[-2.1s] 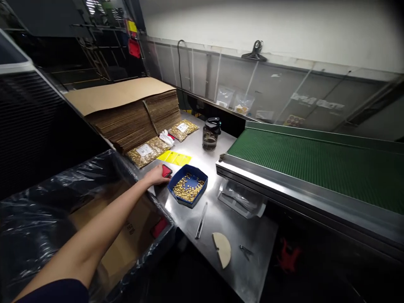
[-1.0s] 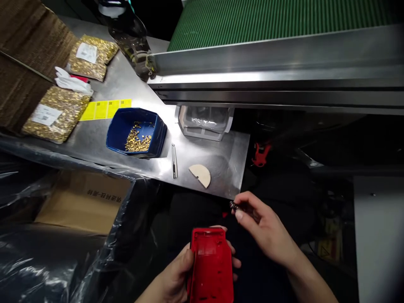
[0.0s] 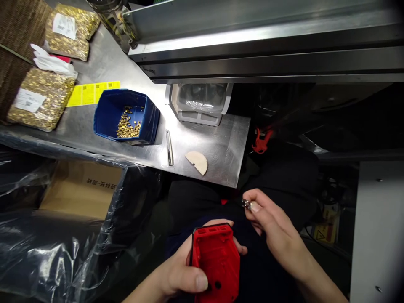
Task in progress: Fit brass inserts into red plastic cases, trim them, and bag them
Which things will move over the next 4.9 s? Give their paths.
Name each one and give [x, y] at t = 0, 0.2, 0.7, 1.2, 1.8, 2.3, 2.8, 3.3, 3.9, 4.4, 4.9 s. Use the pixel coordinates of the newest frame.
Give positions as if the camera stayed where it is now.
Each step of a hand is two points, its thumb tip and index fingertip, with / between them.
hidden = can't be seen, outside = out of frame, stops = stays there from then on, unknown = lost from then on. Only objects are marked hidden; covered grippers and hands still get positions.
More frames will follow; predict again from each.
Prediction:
red plastic case with black trim: [216, 263] [216, 264] [216, 261] [216, 260] [214, 258] [214, 258] [214, 257] [200, 225] [194, 209] [199, 214] [203, 219]
small metal clippers: [248, 205] [234, 204] [232, 205] [231, 203] [231, 206] [234, 204] [231, 204] [232, 168] [214, 148] stops
left hand: [204, 292]/[230, 226] [205, 273]/[231, 234] [208, 265]/[225, 231] [205, 264]/[224, 233] [205, 258]/[224, 231] [205, 255]/[226, 227] [206, 250]/[225, 229] [184, 204]/[196, 192] [181, 189]/[192, 190] [189, 187]/[201, 189] [201, 210]/[212, 200]
right hand: [247, 206]/[243, 213] [226, 207]/[225, 213] [225, 207]/[223, 214] [227, 206]/[223, 216] [230, 207]/[222, 219] [232, 205]/[226, 217] [230, 208]/[223, 216] [229, 169]/[228, 170] [199, 228]/[202, 226] [202, 222]/[197, 227] [200, 217]/[199, 228]

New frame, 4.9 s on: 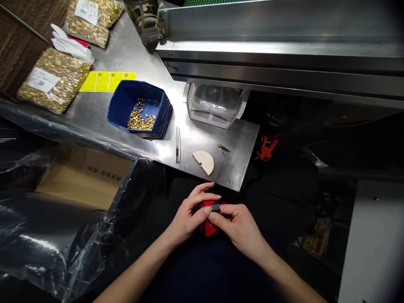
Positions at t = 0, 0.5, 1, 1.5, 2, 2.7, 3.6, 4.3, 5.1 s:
red plastic case with black trim: [211, 216] [204, 215] [210, 221] [211, 209] [202, 226] [187, 236] [185, 242] [196, 248] [194, 244]
beige half-moon pad: [205, 162] [205, 162] [205, 162] [205, 162] [205, 162] [205, 162] [212, 225] [209, 256] [202, 244]
left hand: [211, 207]/[221, 199] [199, 188]/[212, 196] [209, 199]/[218, 197] [218, 236]/[205, 187] [180, 204]/[200, 195] [161, 234]/[182, 200] [176, 212]/[195, 212] [195, 215]/[207, 222] [196, 212]/[207, 220]
right hand: [209, 214]/[206, 225] [205, 232]/[203, 227] [208, 210]/[213, 222] [215, 204]/[208, 210] [214, 215]/[207, 221] [199, 215]/[202, 226] [209, 235]/[209, 231] [210, 258]/[217, 262] [206, 254]/[213, 258]

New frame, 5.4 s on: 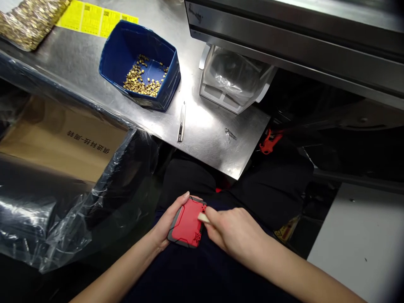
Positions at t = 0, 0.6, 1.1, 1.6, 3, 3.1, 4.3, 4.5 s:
red plastic case with black trim: [187, 222] [185, 222] [181, 222] [169, 201] [191, 214] [193, 213] [178, 204] [178, 200]
beige half-moon pad: [204, 218] [200, 224] [183, 204] [211, 151] stops
orange air blow gun: [270, 141] [270, 141] [270, 141] [274, 138] [242, 191] [238, 198] [263, 143] [266, 141]
left hand: [191, 193]/[201, 202] [188, 192]/[199, 201] [184, 187]/[192, 201] [170, 179]/[180, 176] [188, 246]/[204, 191] [195, 243]/[209, 189] [179, 197]/[177, 182] [162, 199]/[167, 179]
right hand: [202, 227]/[207, 230] [198, 227]/[205, 229] [187, 206]/[195, 205] [271, 148]/[264, 141] [253, 203]/[258, 204] [263, 205]/[267, 207] [275, 146]/[271, 134] [254, 158]/[253, 157]

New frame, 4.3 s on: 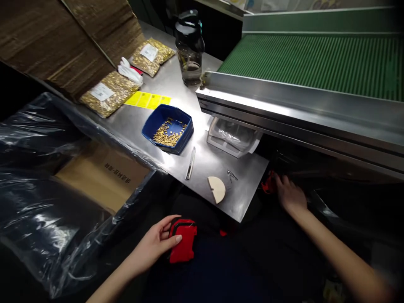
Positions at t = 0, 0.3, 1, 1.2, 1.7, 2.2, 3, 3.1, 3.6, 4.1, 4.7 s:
red plastic case with black trim: [182, 241] [182, 236] [218, 158] [215, 159] [218, 150] [209, 155] [209, 155] [209, 155] [209, 155] [202, 197] [215, 229]
small clear plastic bag: hidden hidden hidden [211, 133] [211, 144] [235, 183] [229, 215] [222, 209] [176, 241] [178, 226] [202, 218]
left hand: [182, 234]/[183, 217] [169, 234]/[175, 214] [207, 149]/[205, 148] [204, 149]/[204, 144] [211, 150]/[216, 134] [233, 168]/[230, 173] [213, 201]/[211, 204] [204, 206]/[201, 210] [166, 229]/[160, 239] [177, 211]/[163, 232] [196, 221]/[198, 224]
right hand: [281, 187]/[276, 175] [256, 200]/[256, 198] unknown

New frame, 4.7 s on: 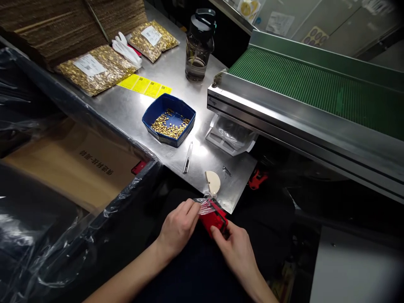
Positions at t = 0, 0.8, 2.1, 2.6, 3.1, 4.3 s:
red plastic case with black trim: [214, 219] [202, 227] [110, 161] [117, 160] stops
small clear plastic bag: [208, 206] [198, 213] [114, 160] [115, 159] [119, 160] [119, 160]
small clear plastic bag: hidden hidden hidden hidden [220, 130] [211, 190]
left hand: [198, 211]/[199, 214] [206, 216]/[209, 218] [116, 157]/[106, 153] [129, 163]/[123, 167] [153, 151]/[155, 154] [201, 200]/[202, 198]
right hand: [213, 227]/[213, 233] [202, 237]/[201, 227] unknown

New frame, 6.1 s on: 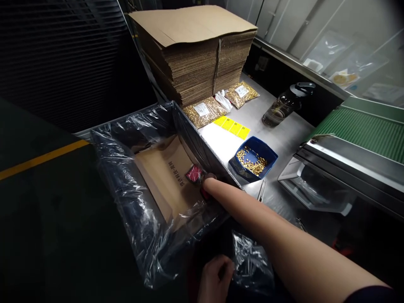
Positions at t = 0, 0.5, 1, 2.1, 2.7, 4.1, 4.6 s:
red plastic case with black trim: hidden hidden [272, 300] [264, 263] [253, 266] [258, 279] [265, 252]
small clear plastic bag: [251, 261] [244, 246] [261, 235] [282, 248] [290, 252] [291, 286] [329, 286]
left hand: [231, 263]/[234, 274] [231, 254]/[231, 253] [252, 249]/[250, 261] [279, 268]/[270, 282] [288, 264]/[284, 265] [285, 302]/outside [311, 267]/[303, 275]

